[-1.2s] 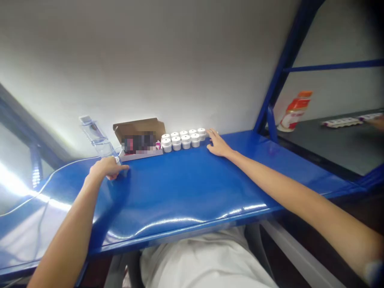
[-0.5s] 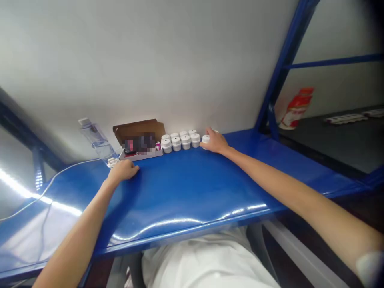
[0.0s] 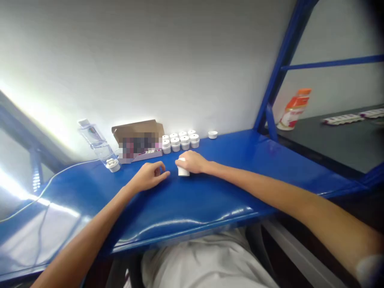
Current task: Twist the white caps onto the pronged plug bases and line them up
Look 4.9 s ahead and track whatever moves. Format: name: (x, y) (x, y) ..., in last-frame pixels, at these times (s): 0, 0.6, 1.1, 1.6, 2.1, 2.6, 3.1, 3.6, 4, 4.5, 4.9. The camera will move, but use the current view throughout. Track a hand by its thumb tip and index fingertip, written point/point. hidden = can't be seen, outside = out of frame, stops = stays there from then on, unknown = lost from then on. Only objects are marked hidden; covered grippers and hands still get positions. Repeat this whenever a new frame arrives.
white plug cap: (182, 162) (178, 165) (180, 174) (172, 168) (196, 142) (215, 138) stops
white pronged plug base: (183, 171) (170, 168) (171, 176) (163, 168) (153, 156) (155, 160) (147, 161) (136, 160) (132, 160) (129, 161) (128, 160)
left hand: (169, 173)/(164, 174) (175, 173)/(170, 163) (180, 183)/(174, 170) (168, 164)/(163, 165) (150, 152)/(153, 154) (159, 165)/(157, 155) (152, 163)/(144, 158) (138, 162)/(137, 152) (135, 162)/(135, 156) (132, 161)/(129, 157) (132, 161)/(129, 157)
right hand: (176, 162)/(185, 168) (174, 160)/(176, 166) (169, 164)/(173, 176) (169, 177)/(167, 162) (193, 147)/(195, 141) (212, 142)/(216, 135) (212, 142)/(217, 135) (212, 141)/(215, 134) stops

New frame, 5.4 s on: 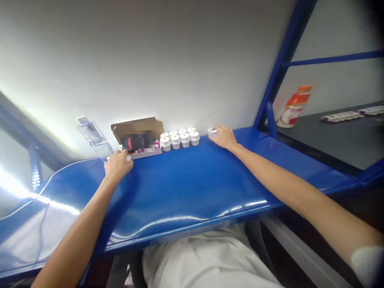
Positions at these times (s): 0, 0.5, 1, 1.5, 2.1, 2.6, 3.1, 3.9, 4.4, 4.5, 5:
white plug cap: (194, 135) (200, 142) (182, 172) (173, 159) (199, 140) (205, 133) stops
white pronged plug base: (194, 142) (201, 150) (178, 179) (164, 161) (158, 158) (163, 162) (162, 164) (155, 161) (138, 160) stops
white plug cap: (191, 130) (191, 130) (191, 130) (191, 130) (191, 130) (191, 130) (191, 130) (191, 130) (191, 130) (192, 132) (196, 151)
white pronged plug base: hidden (192, 137) (192, 137) (192, 137) (192, 137) (192, 137) (192, 137) (192, 137) (192, 137) (192, 138) (195, 159)
left hand: (132, 159)/(129, 155) (145, 156)/(141, 148) (183, 180)/(181, 169) (169, 159)/(163, 163) (159, 158)/(151, 153) (166, 163)/(160, 158) (165, 168)/(164, 159) (159, 165)/(154, 157) (141, 161)/(137, 155) (140, 160)/(136, 154) (142, 159)/(142, 151)
right hand: (209, 136)/(211, 131) (194, 145)/(194, 139) (173, 163)/(177, 170) (171, 161)/(168, 157) (197, 142)/(201, 140) (195, 147)/(197, 146) (196, 147)/(199, 146) (196, 149)/(191, 130) (194, 147)/(190, 130) (194, 144)/(190, 132) (192, 154)/(194, 150)

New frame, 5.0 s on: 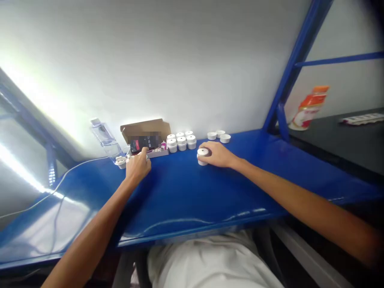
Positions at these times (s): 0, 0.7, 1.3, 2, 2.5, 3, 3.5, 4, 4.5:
white plug cap: (203, 153) (189, 165) (212, 139) (215, 139) stops
white pronged plug base: (202, 161) (181, 169) (165, 161) (153, 157) stops
white plug cap: (191, 139) (191, 139) (191, 139) (191, 139) (191, 139) (191, 139) (186, 166) (181, 159) (204, 145)
white pronged plug base: (191, 146) (191, 146) (191, 146) (191, 146) (191, 146) (191, 146) (179, 170) (171, 161) (166, 161)
left hand: (150, 159)/(149, 151) (187, 174)/(183, 165) (167, 159)/(164, 158) (156, 157)/(151, 154) (158, 159)/(155, 157) (167, 164)/(166, 164) (185, 180)/(178, 160) (173, 158)/(169, 162) (170, 166)/(166, 155)
right hand: (198, 155)/(200, 151) (188, 175)/(185, 167) (211, 145)/(209, 136) (207, 149)/(205, 146) (204, 153)/(203, 150) (196, 150)/(191, 137) (180, 157)/(187, 168) (181, 162)/(179, 157) (202, 149)/(204, 143)

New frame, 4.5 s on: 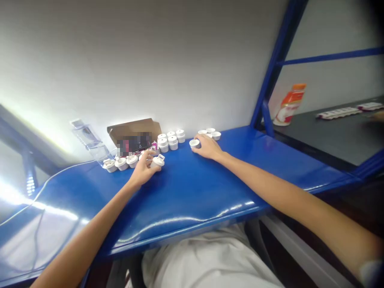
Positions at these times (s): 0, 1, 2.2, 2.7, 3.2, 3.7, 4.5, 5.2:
white plug cap: (195, 144) (194, 136) stops
white plug cap: (180, 133) (180, 133) (188, 153) (176, 163) (196, 141) (194, 141) (197, 140) (197, 140)
white pronged plug base: (181, 140) (181, 140) (189, 162) (168, 165) (157, 159) (162, 162) (149, 167) (125, 171)
white plug cap: (173, 140) (173, 140) (173, 140) (173, 140) (173, 140) (173, 140) (173, 140) (177, 146)
left hand: (161, 167)/(157, 156) (158, 164)/(152, 155) (163, 164)/(159, 156) (173, 166)/(166, 168) (159, 161)/(155, 159) (166, 170)/(162, 158) (153, 172)/(147, 165) unknown
right hand: (194, 148)/(195, 142) (193, 152)/(191, 142) (182, 153)/(184, 151) (170, 156)/(171, 164) (195, 145)/(195, 139) (187, 156)/(183, 147) (186, 156)/(184, 144) (177, 151)/(175, 145)

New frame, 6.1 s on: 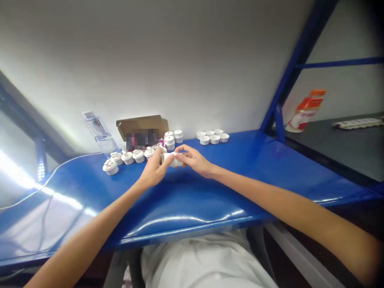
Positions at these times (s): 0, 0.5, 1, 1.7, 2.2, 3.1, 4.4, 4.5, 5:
white plug cap: (178, 159) (194, 148) (192, 143) (190, 137) stops
white pronged plug base: (169, 159) (167, 161) (161, 164) (133, 161) (129, 163) (122, 167) stops
white plug cap: (178, 134) (178, 134) (178, 134) (178, 134) (178, 134) (181, 166) (195, 142) stops
white pronged plug base: (179, 140) (179, 140) (179, 140) (179, 140) (179, 140) (173, 167) (163, 165) (163, 165) (143, 163)
left hand: (175, 159)/(169, 161) (166, 166)/(165, 156) (165, 167)/(160, 160) (137, 168)/(130, 166) unknown
right hand: (175, 158)/(175, 157) (192, 152)/(196, 146) (190, 157)/(193, 155) (191, 158)/(192, 158) (182, 147)/(178, 137) (174, 152)/(179, 168) (187, 159)/(189, 157) (188, 159)/(190, 158) (175, 154)/(167, 140)

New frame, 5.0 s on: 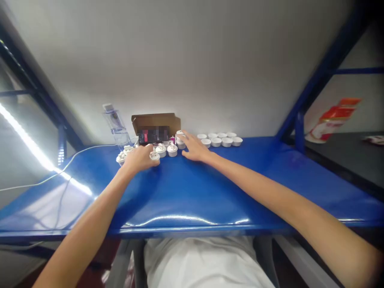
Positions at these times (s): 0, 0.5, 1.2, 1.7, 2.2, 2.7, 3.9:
white plug cap: (181, 139) (190, 161) (193, 149) (194, 149) (193, 139) stops
white pronged plug base: (181, 146) (184, 164) (167, 151) (175, 160) (177, 163) (176, 164) (159, 157)
white capped plug: (180, 134) (180, 134) (180, 134) (180, 134) (180, 134) (180, 134) (188, 164)
left hand: (158, 161)/(153, 154) (181, 163)/(175, 150) (169, 146)/(172, 149) (177, 165)/(177, 156) (181, 168)/(178, 159) (180, 168)/(178, 161) (189, 166)/(183, 160)
right hand: (185, 152)/(178, 137) (183, 153)/(188, 160) (191, 154)/(189, 147) (192, 152)/(196, 150) (190, 160)/(191, 156) (188, 149)/(187, 143) (186, 152)/(187, 168)

